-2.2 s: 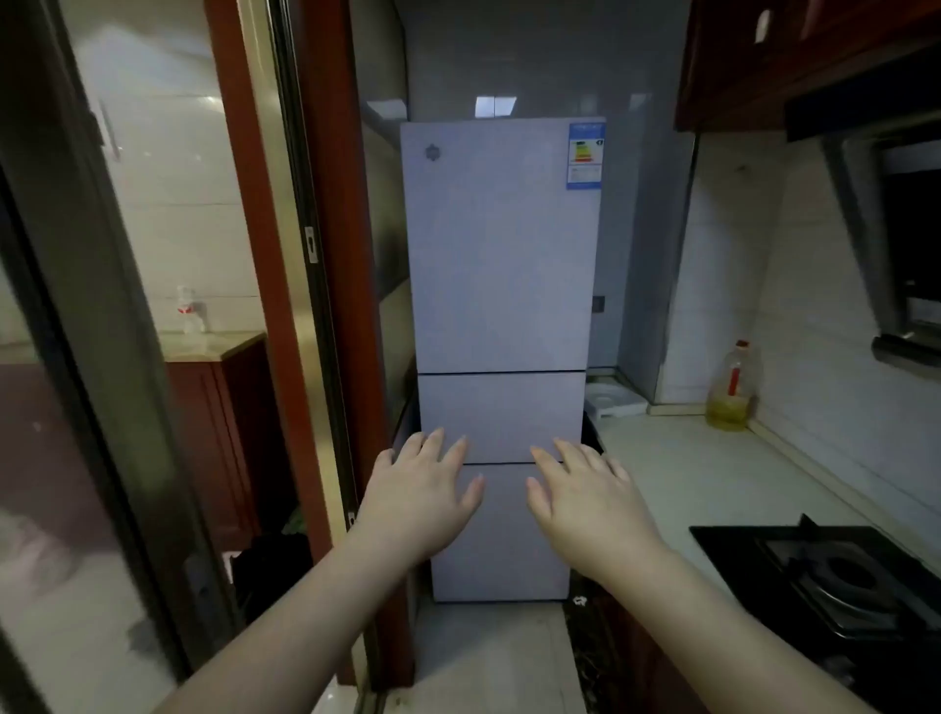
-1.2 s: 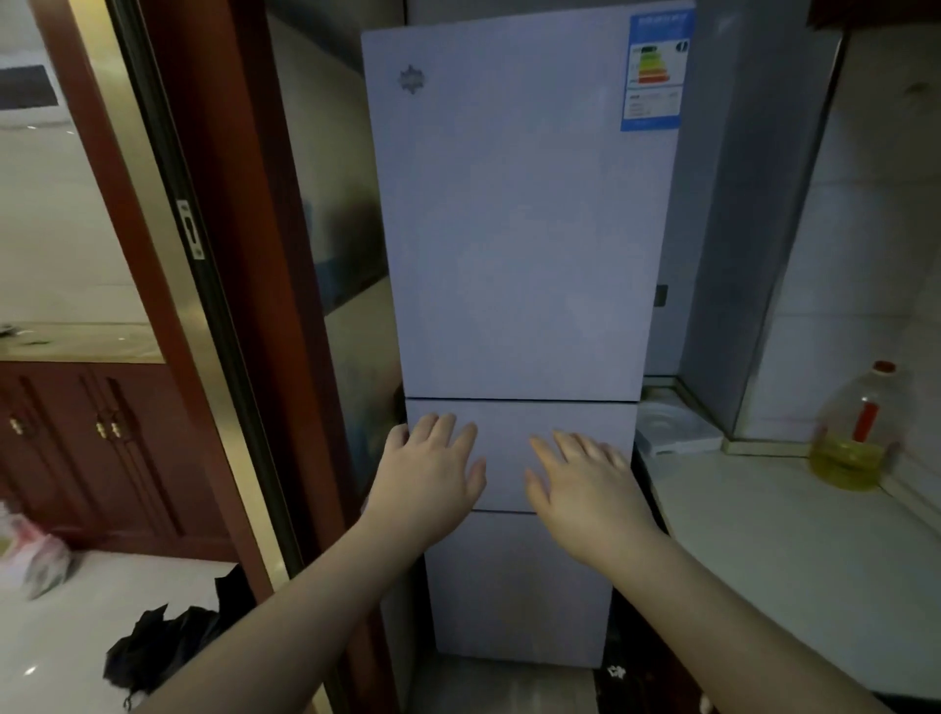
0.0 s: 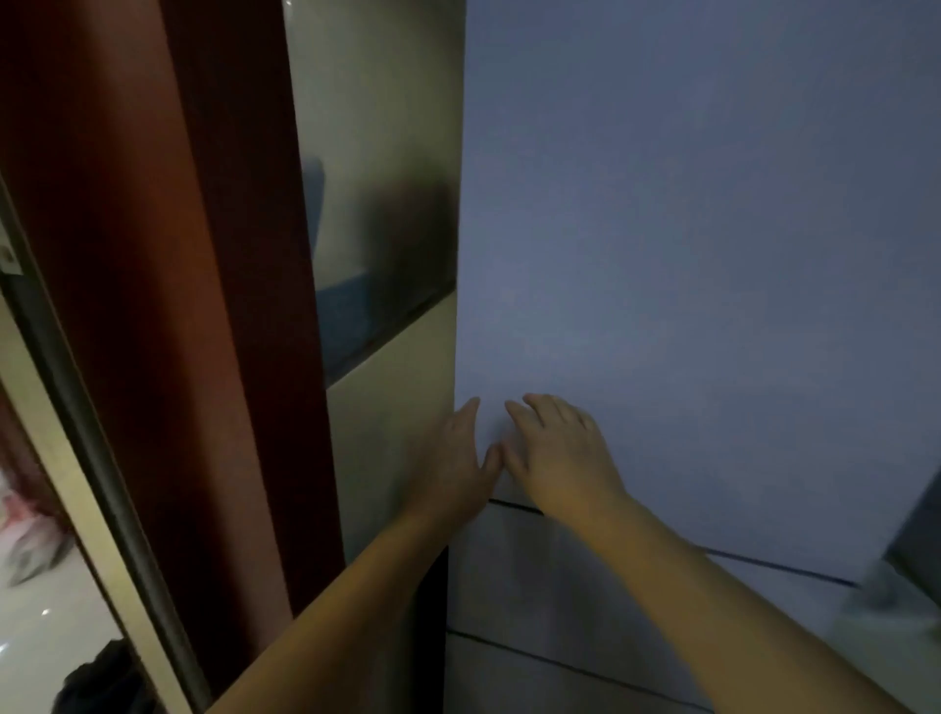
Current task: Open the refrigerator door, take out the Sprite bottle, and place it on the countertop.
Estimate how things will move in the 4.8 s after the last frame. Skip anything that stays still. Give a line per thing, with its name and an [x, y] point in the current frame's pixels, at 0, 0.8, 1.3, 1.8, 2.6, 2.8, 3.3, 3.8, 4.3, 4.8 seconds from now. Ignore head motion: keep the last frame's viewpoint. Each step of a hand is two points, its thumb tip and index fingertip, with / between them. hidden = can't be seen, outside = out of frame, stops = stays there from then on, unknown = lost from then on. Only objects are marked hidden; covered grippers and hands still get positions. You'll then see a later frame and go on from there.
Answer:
white upper refrigerator door: [676, 236] [668, 242] [698, 237] [773, 292] outside outside outside outside outside outside
left hand: [501, 438]/[474, 391] [492, 394]/[468, 387] [478, 422]/[462, 411] [484, 592]/[478, 577] outside unknown
right hand: [506, 448]/[517, 422] [523, 416]/[520, 372] [507, 437]/[511, 388] [468, 593]/[526, 493] unknown

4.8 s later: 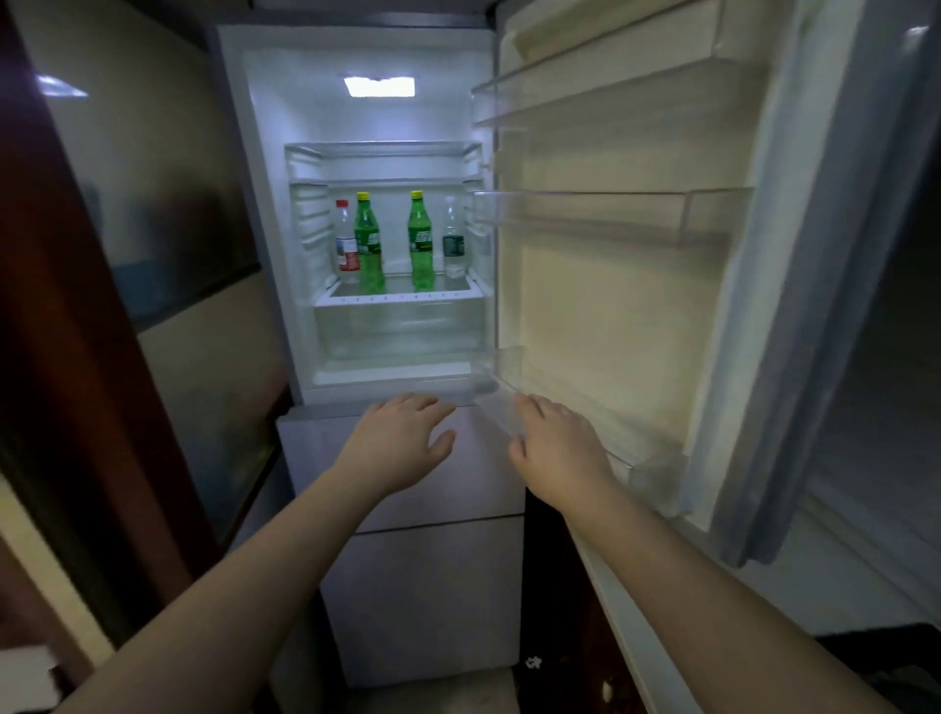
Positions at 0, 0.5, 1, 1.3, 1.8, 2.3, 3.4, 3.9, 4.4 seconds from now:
left hand: [453, 426]/[454, 395] [359, 375]/[360, 349] [366, 338]/[368, 319] [376, 308]/[374, 291] [395, 293]/[394, 281] [405, 280]/[405, 272] [405, 267]/[410, 274] [410, 265]/[412, 267] [413, 271]/[418, 276]
right hand: [517, 431]/[519, 397] [410, 364]/[418, 338] [401, 319]/[412, 310] [408, 297]/[416, 289] [413, 271]/[417, 263] [409, 237]/[422, 219] [408, 227]/[430, 225] stops

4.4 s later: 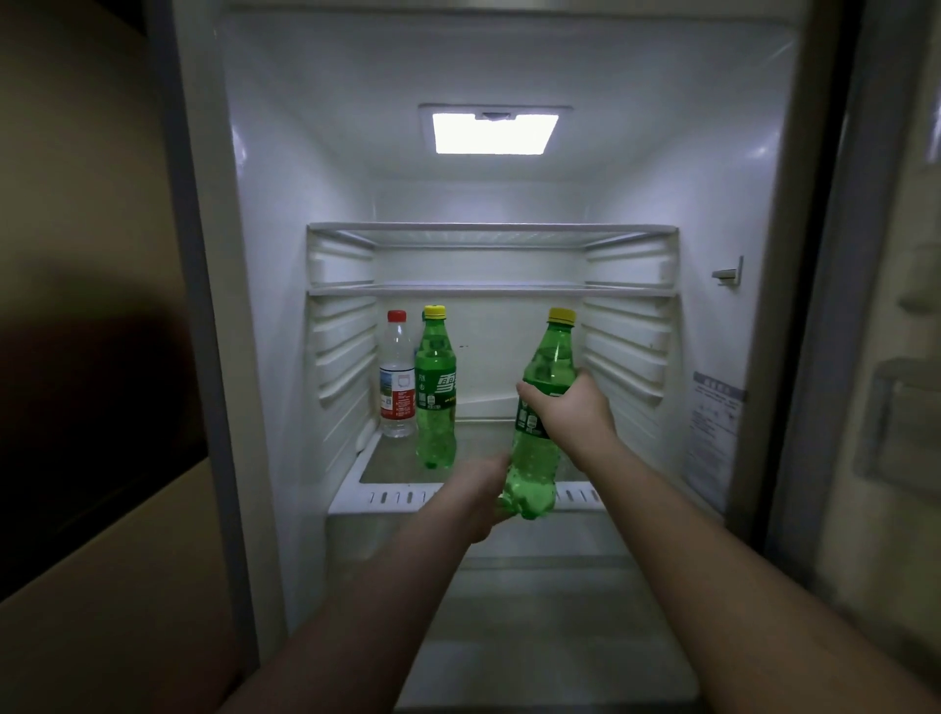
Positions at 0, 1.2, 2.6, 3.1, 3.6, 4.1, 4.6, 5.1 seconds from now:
green Sprite bottle with yellow cap: [543, 415] outside hidden hidden hidden hidden hidden hidden
left hand: [519, 460]/[530, 473] outside unknown
right hand: [519, 383]/[551, 381] outside/[637, 669] unknown

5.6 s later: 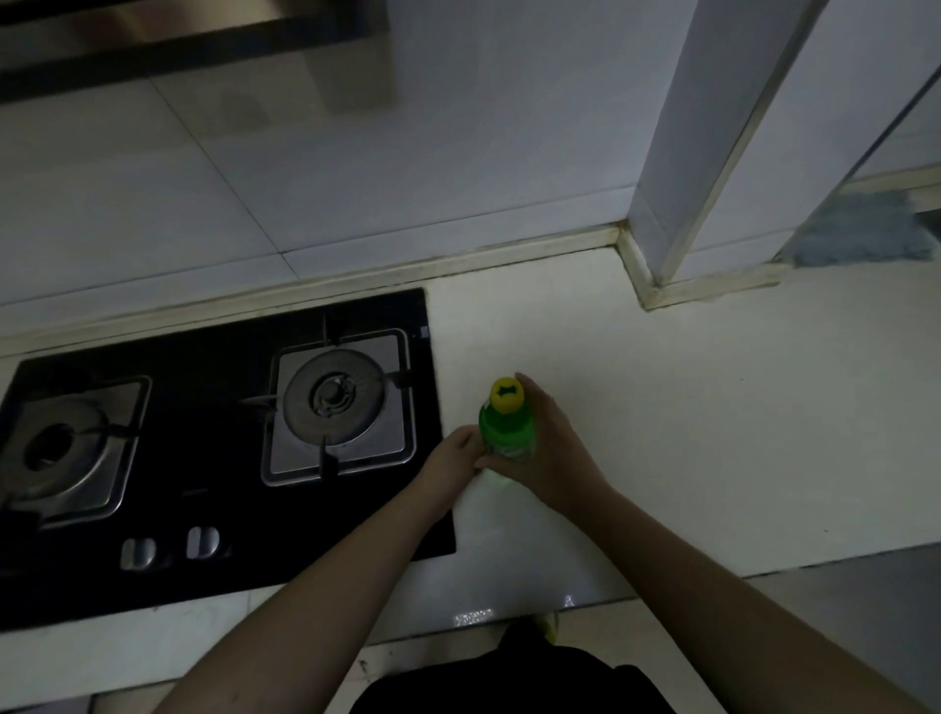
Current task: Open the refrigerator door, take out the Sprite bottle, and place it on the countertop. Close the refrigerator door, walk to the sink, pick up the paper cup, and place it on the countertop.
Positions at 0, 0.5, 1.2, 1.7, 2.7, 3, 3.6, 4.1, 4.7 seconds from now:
left hand: [484, 438]/[497, 438] [453, 466]/[461, 470] outside/[169, 711] outside outside outside outside outside unknown
right hand: [480, 461]/[517, 378] [513, 505]/[516, 466] outside/[279, 659] outside outside outside unknown

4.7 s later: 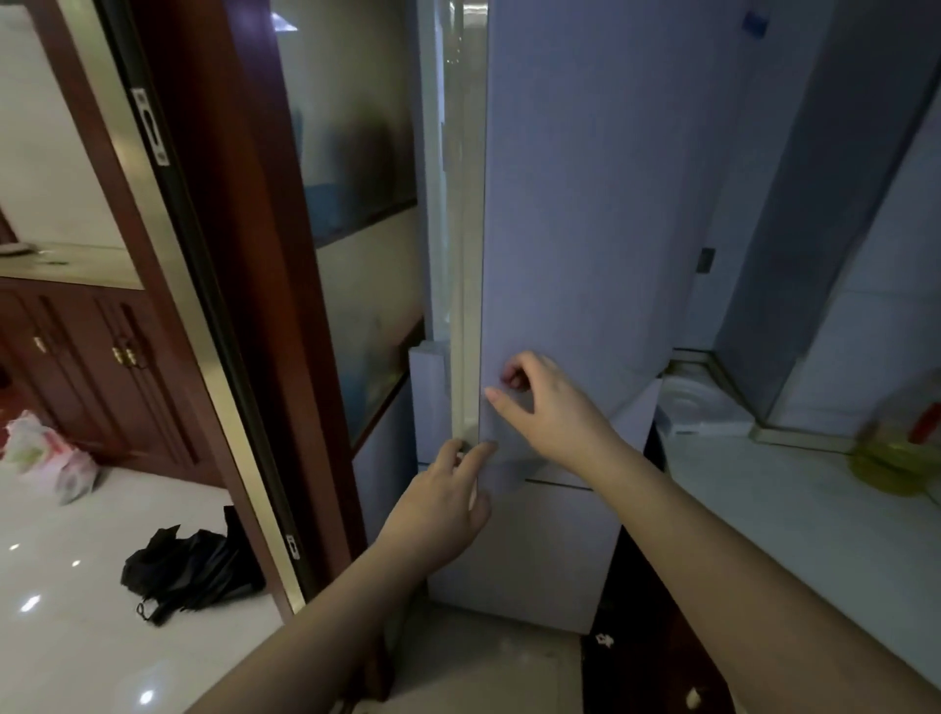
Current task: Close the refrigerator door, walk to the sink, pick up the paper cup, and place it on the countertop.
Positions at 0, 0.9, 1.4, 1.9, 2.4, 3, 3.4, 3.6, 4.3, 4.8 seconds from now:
white upper refrigerator door: [588, 184] [536, 135] [556, 128] [570, 145] [565, 156] stops
left hand: [491, 485]/[493, 433] [425, 347]/[424, 327] [460, 304]/[458, 261] [477, 283]/[468, 249] [481, 279]/[470, 246] [484, 310]/[470, 285] [471, 348]/[463, 312] [482, 378]/[476, 335] [767, 593]/[774, 517] unknown
right hand: [491, 389]/[503, 381] [470, 308]/[486, 273] [490, 265]/[498, 228] [492, 269]/[496, 232] [494, 273]/[495, 235] [503, 308]/[509, 279] [484, 355]/[499, 318] [500, 384]/[518, 346] [821, 667]/[857, 597] unknown

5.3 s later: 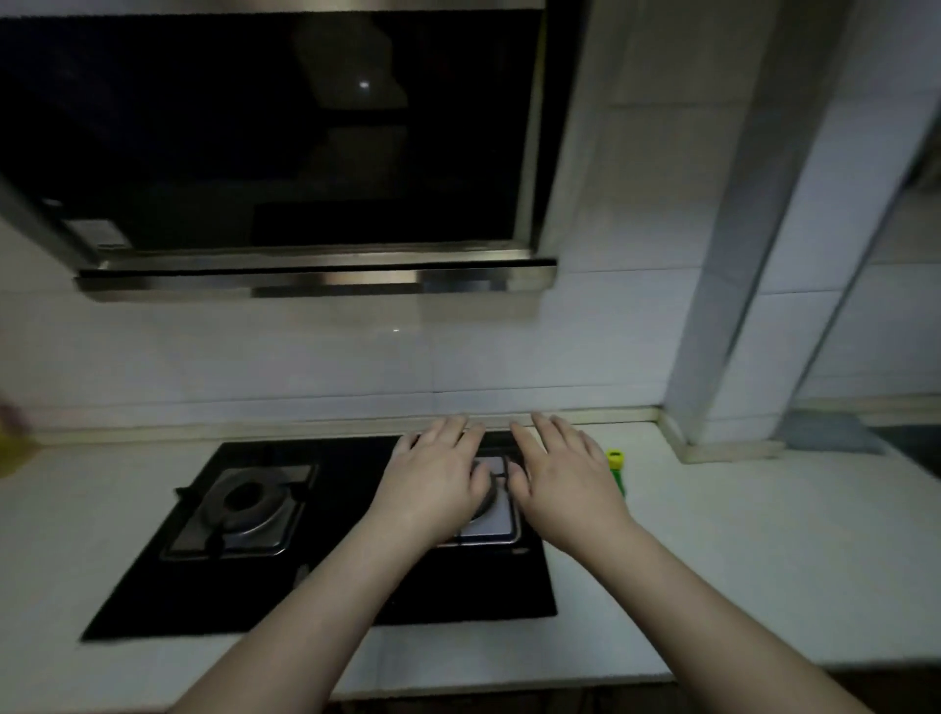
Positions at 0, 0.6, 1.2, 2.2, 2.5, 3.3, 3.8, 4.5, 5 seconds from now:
left hand: [487, 454]/[484, 411] [710, 484]/[723, 440] outside outside outside outside outside outside outside
right hand: [517, 477]/[522, 457] [753, 511]/[768, 466] outside outside outside outside outside outside outside

